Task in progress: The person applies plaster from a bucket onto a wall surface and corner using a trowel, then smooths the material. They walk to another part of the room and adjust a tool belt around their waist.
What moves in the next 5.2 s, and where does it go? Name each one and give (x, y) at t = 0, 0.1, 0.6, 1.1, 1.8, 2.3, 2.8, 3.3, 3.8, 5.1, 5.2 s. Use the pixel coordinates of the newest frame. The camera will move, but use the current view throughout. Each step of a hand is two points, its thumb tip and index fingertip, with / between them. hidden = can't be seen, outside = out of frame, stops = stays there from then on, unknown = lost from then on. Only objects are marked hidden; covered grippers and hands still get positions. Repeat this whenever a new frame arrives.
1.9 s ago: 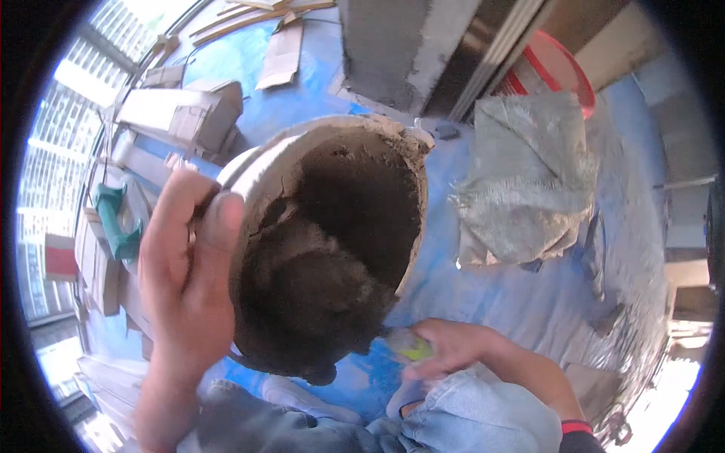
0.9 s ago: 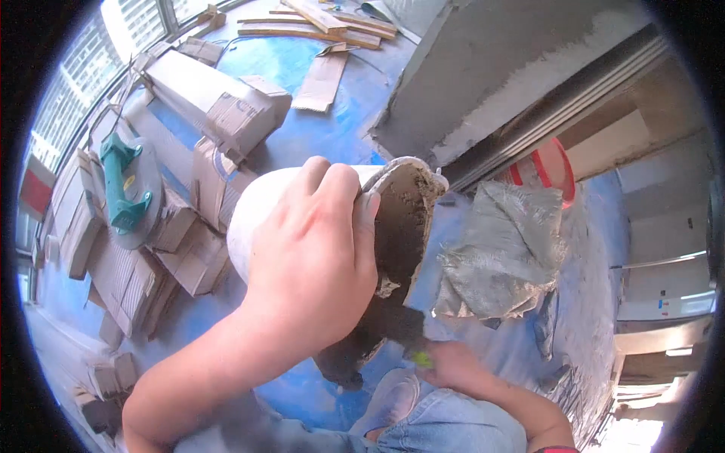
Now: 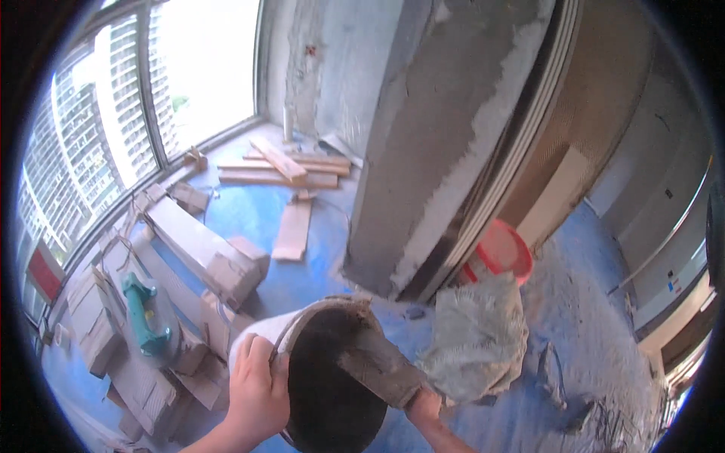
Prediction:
white plaster bucket: (317, 374) (316, 369) (293, 350) (280, 354) (265, 353) (264, 346) (263, 345) (262, 352) (273, 359) (249, 349) (249, 346)
green-handled plastering trowel: (387, 374) (391, 361) (366, 171) (432, 105) (363, 123) (352, 135) (368, 152) (367, 188) (424, 155) (447, 21) (444, 20)
left hand: (281, 364)/(272, 360) (266, 356)/(257, 355) (220, 358)/(219, 364) (224, 357)/(223, 357) (226, 359)/(224, 354) (224, 352)/(225, 350) (218, 352)/(218, 355) (223, 345)/(223, 350) (228, 346)/(224, 351) (226, 339)/(227, 340) (226, 339)/(226, 339)
right hand: (404, 399)/(410, 393) (400, 386)/(406, 377) (333, 240)/(343, 241) (404, 157)/(410, 162) (322, 152)/(328, 164) (308, 159)/(315, 175) (318, 169)/(323, 177) (344, 243)/(365, 253) (414, 215)/(434, 222) (463, 37)/(514, 68) (459, 30)/(509, 59)

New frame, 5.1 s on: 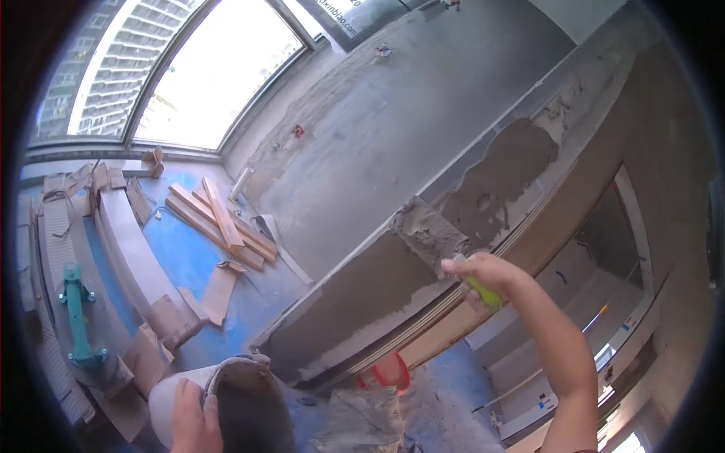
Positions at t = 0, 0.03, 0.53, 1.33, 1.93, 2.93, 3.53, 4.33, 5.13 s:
white plaster bucket: (230, 410) (230, 407) (222, 420) (293, 451) (303, 449) (285, 436) (270, 435) (271, 435) (298, 439)
green-handled plastering trowel: (444, 246) (442, 241) (469, 145) (327, 393) outside outside outside outside outside
left hand: (210, 398)/(203, 397) (210, 398)/(203, 396) (210, 400)/(203, 397) (285, 435)/(276, 434) (288, 440)/(282, 440) (274, 394)/(257, 393) (245, 384)/(229, 380) (253, 381)/(240, 381) (292, 435)/(289, 431)
right hand: (448, 266)/(462, 285) (448, 258)/(462, 277) (459, 157)/(469, 177) (274, 438)/(267, 425) outside outside outside outside outside

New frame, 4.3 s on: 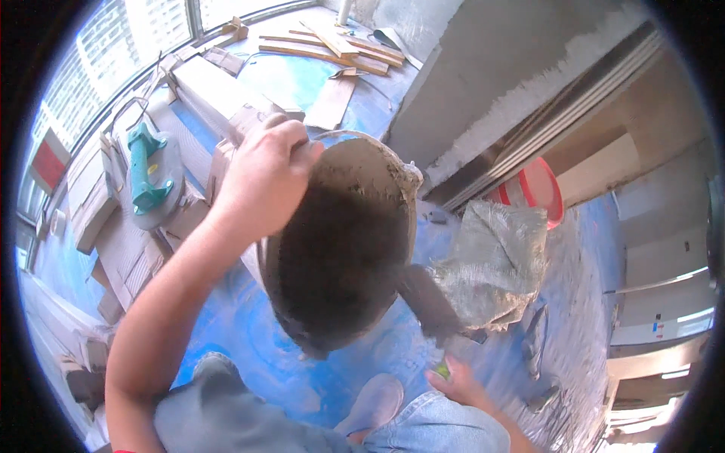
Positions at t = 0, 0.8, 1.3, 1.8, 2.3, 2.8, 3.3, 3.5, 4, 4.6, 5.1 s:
white plaster bucket: (334, 240) (373, 250) (343, 217) (341, 171) (334, 171) (341, 165) (336, 152) (333, 156) (315, 210) (377, 266) (389, 270)
green-handled plastering trowel: (436, 315) (379, 287) (409, 219) outside outside outside hidden hidden (430, 202) (341, 278) (358, 256)
left hand: (312, 148)/(296, 153) (365, 241)/(358, 232) (280, 190)/(266, 181) (262, 167)/(252, 170) (257, 171)/(248, 178) (265, 170)/(257, 174) (274, 160)/(269, 167) (266, 166)/(258, 169) (273, 147)/(260, 153) (360, 207)/(347, 200) (388, 198)/(372, 191)
right hand: (424, 378)/(432, 365) (406, 310)/(409, 304) (430, 261)/(439, 247) outside outside outside unknown

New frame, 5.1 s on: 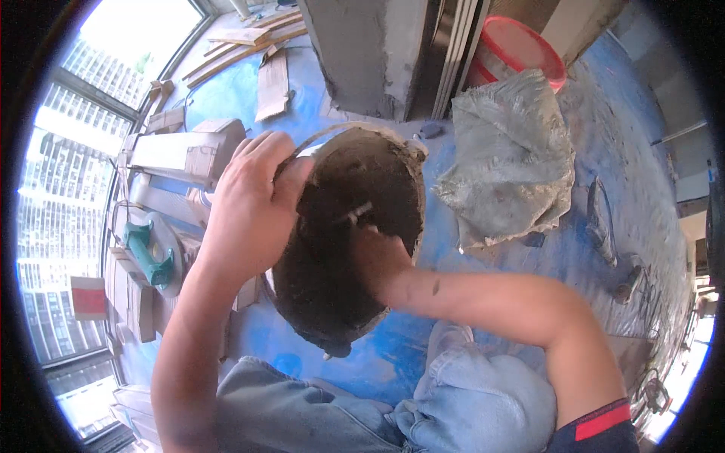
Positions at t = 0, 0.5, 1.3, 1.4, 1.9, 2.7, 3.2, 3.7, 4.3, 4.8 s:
white plaster bucket: (343, 236) (340, 239) (319, 251) (319, 248) (326, 244) (324, 228) (314, 244) (346, 238) (313, 229) (285, 212)
green-handled plastering trowel: (358, 215) (359, 159) (358, 265) (351, 268) (370, 264) (339, 254) (316, 247) (337, 297) (395, 285) (455, 269)
left hand: (299, 164)/(281, 168) (317, 151)/(299, 149) (238, 240)/(231, 246) (233, 238)/(229, 243) (262, 200)/(247, 202) (270, 168)/(255, 167) (244, 181)/(230, 187) (327, 156)/(305, 148) (289, 136)/(267, 139) (222, 124)/(210, 138)
right hand: (365, 260)/(365, 247) (393, 206)/(394, 203) (346, 296)/(354, 298) (343, 312)/(343, 307) (402, 299)/(389, 276) (323, 261)/(325, 253) (350, 281)/(360, 286) (385, 289)/(380, 272) (423, 311)/(427, 298) (458, 311)/(470, 298)

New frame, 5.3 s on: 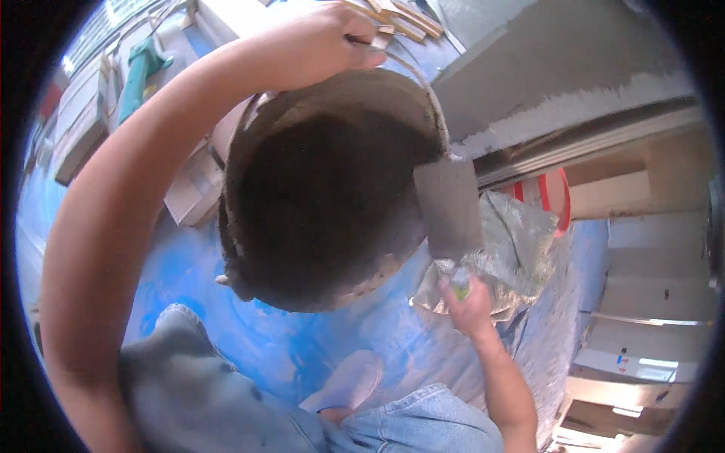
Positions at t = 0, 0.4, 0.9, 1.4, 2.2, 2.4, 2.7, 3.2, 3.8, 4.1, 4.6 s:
white plaster bucket: (332, 190) (358, 189) (361, 225) (354, 216) (386, 221) (400, 233) (393, 230) (406, 234) (399, 227) (401, 225) (396, 219)
green-handled plastering trowel: (452, 226) (377, 304) (466, 236) (350, 338) (330, 202) (335, 215) (355, 234) (351, 243) (365, 216) (356, 241) (418, 171)
left hand: (377, 59)/(351, 52) (383, 61)/(378, 59) (430, 113)/(428, 112) (424, 101)/(405, 91) (426, 118)/(395, 100) (455, 151)/(430, 125) (447, 140)/(421, 118) (455, 151)/(428, 129) (454, 143)/(423, 128) (450, 141)/(422, 123) (445, 130)/(418, 107)
right hand: (438, 290)/(448, 285) (385, 367)/(388, 359) (467, 268)/(492, 261) (398, 315)/(392, 355) (348, 262)/(348, 234) (342, 272)/(347, 238) (367, 294)/(366, 280) (349, 289)/(353, 266) (362, 275)/(362, 242) (356, 287)/(362, 263) (388, 231)/(388, 229)

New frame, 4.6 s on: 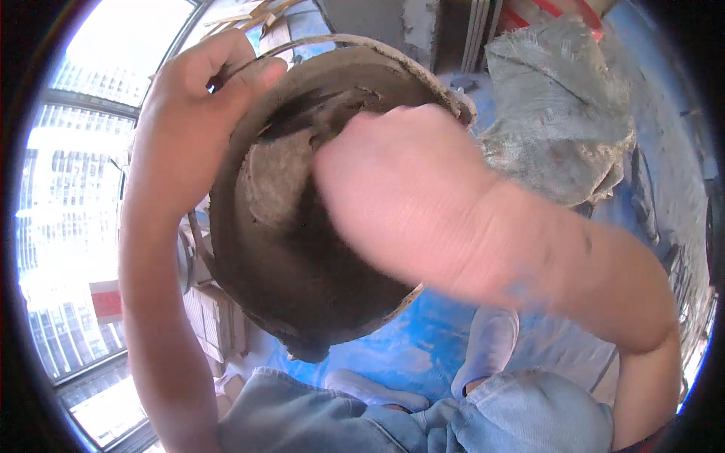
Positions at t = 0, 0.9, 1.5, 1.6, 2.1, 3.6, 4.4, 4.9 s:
white plaster bucket: (328, 198) (312, 214) (341, 224) (370, 234) (333, 191) (322, 228) (286, 180) (273, 183)
green-handled plastering trowel: (317, 127) (380, 188) (411, 177) (415, 176) (400, 228) (454, 237) (440, 223) (527, 225)
left hand: (263, 84)/(227, 103) (293, 89)/(255, 108) (334, 116)/(295, 129) (359, 128)/(322, 142) (300, 213)/(277, 229) (322, 157)/(293, 170) (196, 91)/(189, 112) (174, 107)/(168, 127)
right hand: (346, 209)/(352, 203) (420, 240)/(396, 204) (437, 232)/(416, 219) (436, 227)/(418, 212) (418, 269)/(398, 249) (496, 306)/(495, 275) (455, 261)/(453, 242) (508, 283)/(510, 264)

